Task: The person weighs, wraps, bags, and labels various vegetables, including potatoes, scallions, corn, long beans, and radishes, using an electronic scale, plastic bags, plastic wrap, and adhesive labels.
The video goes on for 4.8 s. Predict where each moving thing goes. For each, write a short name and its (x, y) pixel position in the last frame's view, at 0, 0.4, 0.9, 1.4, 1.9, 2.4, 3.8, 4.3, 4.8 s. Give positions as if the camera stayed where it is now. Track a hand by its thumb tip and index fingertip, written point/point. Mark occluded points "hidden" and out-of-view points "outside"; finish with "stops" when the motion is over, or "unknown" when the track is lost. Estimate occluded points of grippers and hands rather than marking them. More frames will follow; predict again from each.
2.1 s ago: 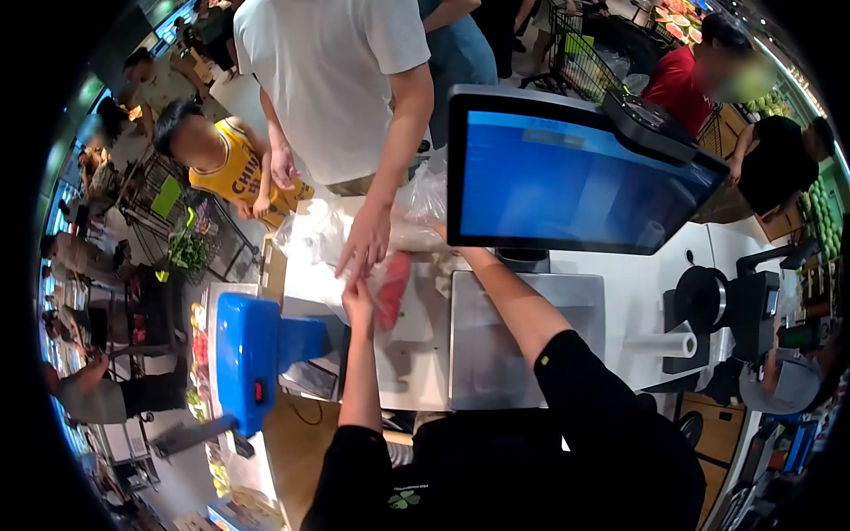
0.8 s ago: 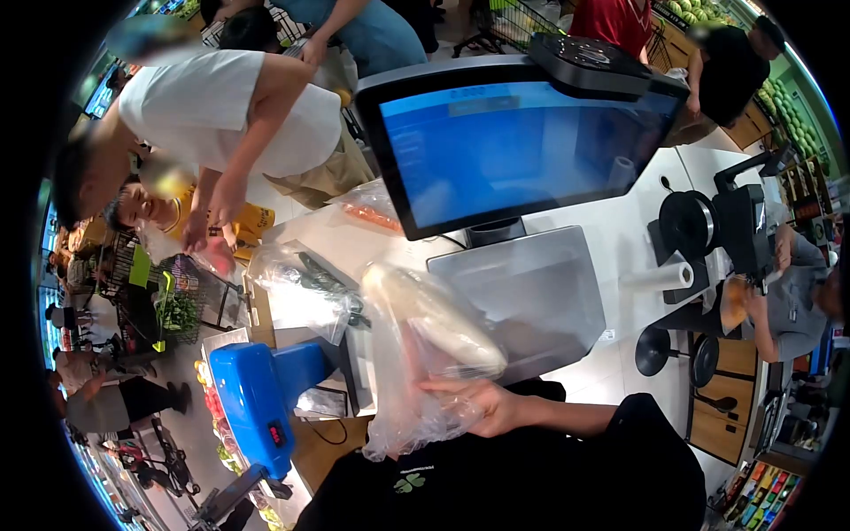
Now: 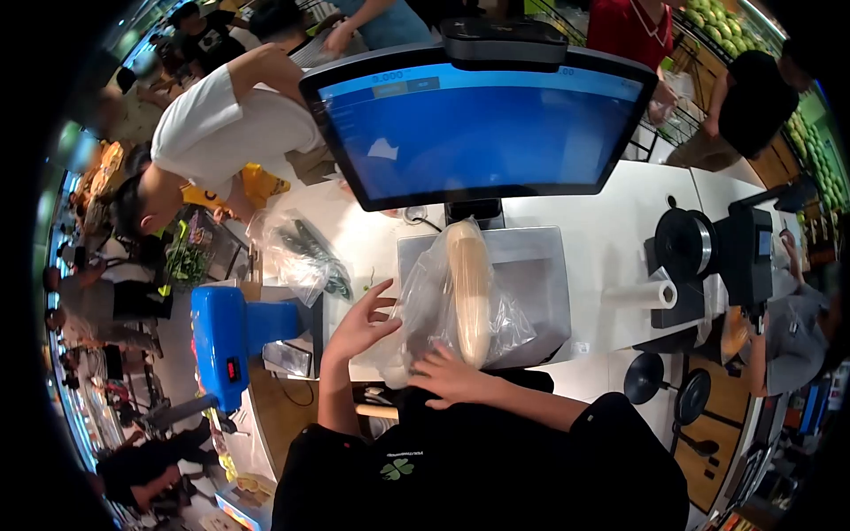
bagged white radish: (466, 292) (446, 303) (446, 303) (453, 306) (527, 314) (500, 308) (469, 310) (459, 321) (438, 339)
left hand: (389, 308)/(392, 280) (413, 278)/(407, 249) (406, 255)/(391, 232) (410, 341)/(404, 334) (456, 330)/(464, 317) (411, 345)/(409, 341) (404, 343)/(403, 338) (419, 325)/(421, 325) (470, 351)/(445, 315)
right hand: (428, 399)/(414, 380) (454, 387)/(442, 383) (566, 350)/(559, 347) (554, 353)/(558, 343) (554, 353)/(558, 346) (556, 351)/(558, 346) (477, 300)/(484, 250) (455, 380)/(438, 341) (449, 361)/(433, 364)

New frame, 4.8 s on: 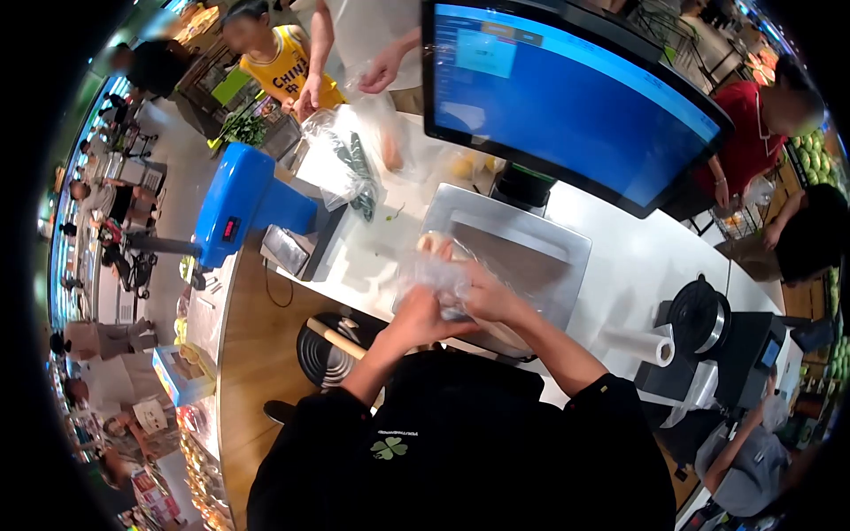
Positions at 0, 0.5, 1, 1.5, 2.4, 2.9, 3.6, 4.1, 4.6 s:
bagged white radish: (445, 272) (304, 342) (221, 406) (212, 294) (197, 300) (211, 312) (327, 250) (337, 166) (289, 41)
bagged orange carrot: (390, 146) (390, 146) (390, 146) (390, 146) (390, 146) (390, 146) (417, 161) (418, 167) (481, 248)
left hand: (466, 305)/(460, 258) (334, 349)/(328, 344) (255, 401)/(241, 389) (247, 282)/(230, 269) (215, 262)/(204, 247) (232, 282)/(218, 262) (316, 252)/(324, 259) (327, 171)/(330, 192) (328, 167)/(319, 138)
right hand: (444, 299)/(427, 296) (291, 351)/(293, 345) (234, 376)/(235, 367) (214, 303)/(216, 297) (184, 266)/(182, 260) (203, 286)/(196, 283) (370, 173)/(392, 144) (404, 135)/(402, 139) (493, 229)/(490, 211)

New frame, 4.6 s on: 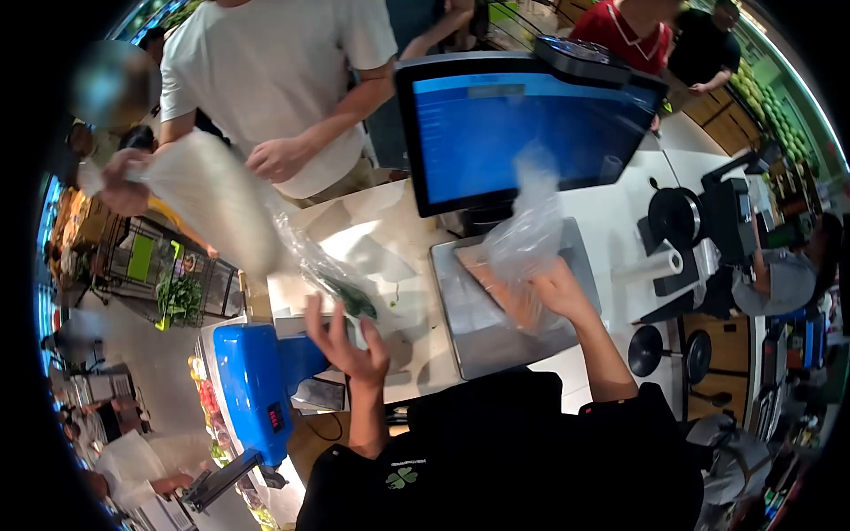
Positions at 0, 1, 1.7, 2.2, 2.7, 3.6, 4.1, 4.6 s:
bagged orange carrot: (502, 284) (521, 289) (521, 289) (537, 287) (583, 308) (614, 318) (623, 322) (593, 301)
left hand: (358, 314)/(335, 293) (504, 257)/(507, 225) (497, 339)/(475, 308) (490, 311)/(495, 277) (520, 332)/(541, 294) (537, 342)/(573, 298) (525, 348)/(561, 307) (590, 344)/(589, 330)
right hand: (523, 269)/(510, 256) (583, 330)/(578, 327) (593, 335)/(592, 323) (583, 337)/(586, 329) (587, 333)/(590, 333) (635, 345)/(645, 326) (654, 324)/(655, 256) (589, 351)/(591, 280)

